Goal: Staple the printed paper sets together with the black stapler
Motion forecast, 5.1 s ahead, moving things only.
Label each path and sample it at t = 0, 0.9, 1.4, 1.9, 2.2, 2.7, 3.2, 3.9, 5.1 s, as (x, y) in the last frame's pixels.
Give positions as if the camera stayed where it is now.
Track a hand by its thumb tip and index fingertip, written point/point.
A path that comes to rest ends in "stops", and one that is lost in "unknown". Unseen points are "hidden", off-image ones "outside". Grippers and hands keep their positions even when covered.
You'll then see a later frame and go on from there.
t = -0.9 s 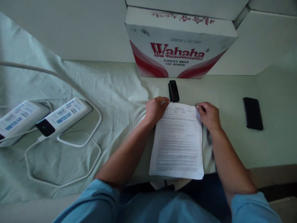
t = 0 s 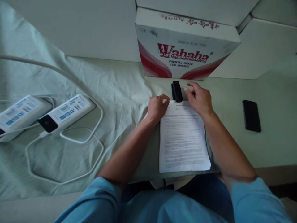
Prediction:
stack of printed papers: (183, 134) (182, 135) (181, 136) (181, 147) (180, 146) (186, 125) (184, 126) stops
left hand: (167, 101)/(170, 100) (166, 101)/(170, 101) (167, 101)/(170, 101) (169, 111)/(170, 111) (171, 110)/(170, 109) (173, 105)/(167, 109) (169, 94)/(167, 103) (164, 87)/(170, 97) (168, 92)/(170, 102)
right hand: (184, 89)/(185, 86) (179, 93)/(180, 88) (171, 88)/(170, 80) (194, 87)/(194, 79) (223, 117)/(212, 109) (203, 112)/(203, 112) (206, 111)/(206, 110) (205, 112)/(204, 110) (204, 112)/(202, 113)

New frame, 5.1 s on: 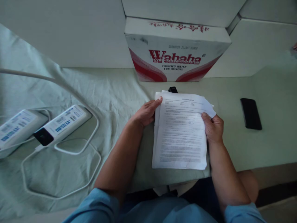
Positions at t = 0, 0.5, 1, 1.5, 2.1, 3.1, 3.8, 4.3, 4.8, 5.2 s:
stack of printed papers: (181, 130) (181, 129) (182, 128) (183, 130) (182, 133) (181, 132) (189, 113) (201, 130) (211, 121) (191, 139)
left hand: (163, 97)/(166, 106) (163, 97)/(166, 106) (163, 96)/(163, 107) (164, 98)/(168, 107) (163, 98)/(165, 110) (166, 98)/(164, 114) (160, 90)/(167, 94) (169, 123)/(169, 115) (173, 118)/(173, 115) (174, 129)/(168, 129)
right hand: (201, 114)/(200, 115) (202, 114)/(201, 113) (206, 112)/(206, 112) (204, 115)/(203, 115) (202, 115)/(201, 114) (200, 114)/(200, 117) (210, 138)/(213, 131) (233, 148)/(238, 140) (225, 135)/(233, 126) (221, 145)/(223, 138)

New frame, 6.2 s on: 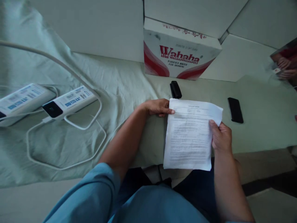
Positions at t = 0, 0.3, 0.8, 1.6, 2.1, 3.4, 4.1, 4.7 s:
stack of printed papers: (190, 134) (185, 138) (186, 137) (182, 130) (182, 129) (184, 126) (185, 123) (184, 123)
black stapler: (175, 90) (175, 90) (175, 90) (175, 89) (176, 91) (182, 85) stops
left hand: (177, 117)/(170, 115) (177, 121)/(170, 118) (172, 105)/(171, 107) (163, 98)/(175, 90) (166, 100)/(178, 95) (178, 102)/(171, 105) (168, 91)/(169, 97) (171, 94)/(172, 99)
right hand: (208, 120)/(207, 119) (205, 120)/(201, 121) (199, 108)/(198, 116) (192, 101)/(192, 108) (192, 101)/(193, 108) (202, 107)/(199, 107) (208, 107)/(207, 109) (205, 106)/(203, 110)

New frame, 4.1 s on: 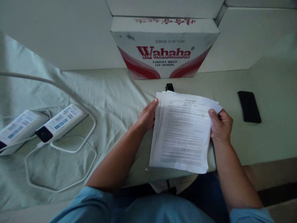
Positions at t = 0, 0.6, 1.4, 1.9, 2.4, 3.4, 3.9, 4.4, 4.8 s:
stack of printed papers: (182, 131) (181, 132) (180, 131) (179, 132) (180, 133) (182, 117) (190, 82) (191, 109) (189, 127)
left hand: (158, 98)/(163, 102) (161, 100)/(166, 104) (159, 98)/(164, 106) (162, 100)/(163, 110) (166, 103)/(168, 112) (157, 96)/(160, 99) (152, 98)/(151, 88) unknown
right hand: (209, 109)/(209, 112) (205, 110)/(205, 113) (207, 109)/(207, 114) (207, 110)/(208, 110) (209, 110)/(207, 113) (214, 111)/(199, 112) (211, 118)/(214, 110) (208, 124)/(209, 116) (228, 128)/(216, 120)

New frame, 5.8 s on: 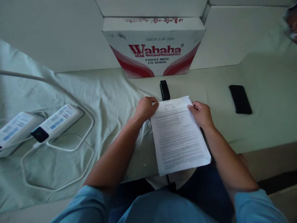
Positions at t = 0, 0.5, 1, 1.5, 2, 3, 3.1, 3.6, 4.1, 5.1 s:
stack of printed papers: (179, 134) (177, 131) (176, 132) (184, 135) (180, 126) (177, 125) stops
left hand: (157, 104)/(159, 106) (156, 102)/(168, 93) (155, 105)/(169, 96) (148, 89)/(156, 94) (164, 104)/(158, 106) (148, 89)/(155, 94) (148, 89)/(155, 94) (150, 90)/(156, 96) (150, 93)/(153, 101) (151, 93)/(153, 102)
right hand: (187, 105)/(188, 109) (188, 105)/(189, 109) (188, 105)/(189, 109) (196, 108)/(199, 111) (198, 105)/(202, 104) (199, 104)/(199, 104) (199, 104)/(199, 104) (197, 103)/(197, 103) stops

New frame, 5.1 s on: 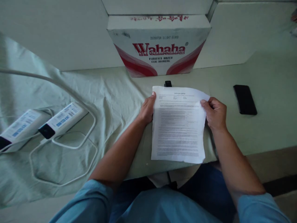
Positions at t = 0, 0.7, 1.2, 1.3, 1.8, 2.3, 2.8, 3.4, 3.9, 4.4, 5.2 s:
stack of printed papers: (179, 124) (173, 104) (185, 75) (185, 95) (189, 108) (185, 105) (186, 145) (185, 137) (180, 134) stops
black stapler: (168, 84) (168, 84) (168, 84) (168, 84) (168, 84) (168, 84) (168, 84) (168, 84) (168, 84) (170, 91) (170, 93)
left hand: (154, 92)/(156, 101) (145, 86)/(149, 89) (143, 91)/(145, 85) (150, 102)/(148, 92) (156, 112)/(154, 107) (156, 103)/(152, 111) (169, 124)/(160, 126) (161, 106)/(163, 108) (158, 99)/(163, 98) (162, 99)/(173, 98) (160, 102)/(172, 100)
right hand: (200, 101)/(201, 102) (210, 102)/(203, 95) (210, 111)/(212, 103) (211, 117)/(214, 107) (203, 120)/(203, 113) (209, 118)/(203, 111) (193, 114)/(191, 117) (192, 109)/(195, 115) (192, 107)/(196, 114) (192, 107)/(196, 114) (190, 108)/(192, 114)

